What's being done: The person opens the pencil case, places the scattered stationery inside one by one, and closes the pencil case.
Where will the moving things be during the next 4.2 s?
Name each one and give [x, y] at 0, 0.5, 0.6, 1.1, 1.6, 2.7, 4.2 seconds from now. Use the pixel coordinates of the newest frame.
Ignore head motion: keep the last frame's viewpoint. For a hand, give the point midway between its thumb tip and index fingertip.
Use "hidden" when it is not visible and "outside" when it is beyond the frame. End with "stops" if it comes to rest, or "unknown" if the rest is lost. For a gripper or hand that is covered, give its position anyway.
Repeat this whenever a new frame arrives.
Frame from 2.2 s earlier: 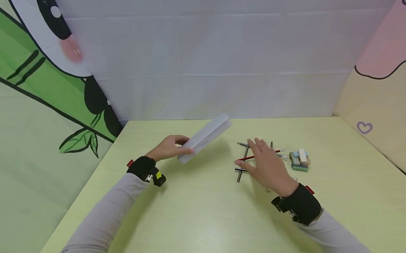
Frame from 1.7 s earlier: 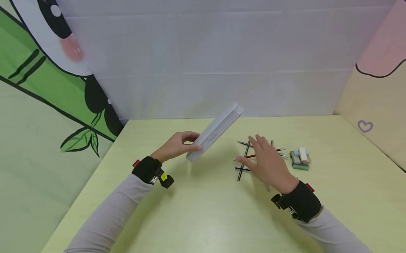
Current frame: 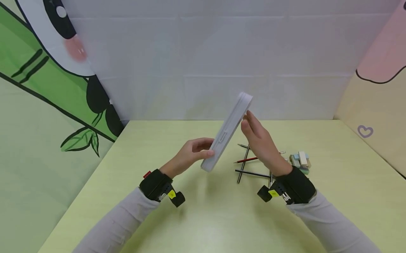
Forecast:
white plastic pencil case: [227, 131] [230, 133] [231, 133] [239, 134] [243, 137] [247, 136] hidden
left hand: [211, 146] [214, 149] [215, 150] [222, 153] [227, 157] [232, 154] unknown

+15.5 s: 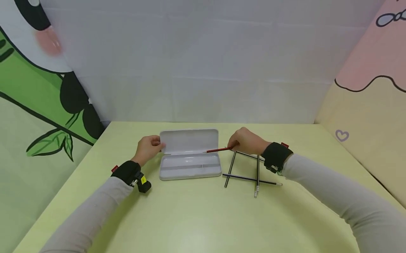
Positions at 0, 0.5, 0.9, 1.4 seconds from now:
red pencil: [228, 148] [214, 150] [205, 153] hidden
right hand: [225, 150] [211, 152] [201, 153] unknown

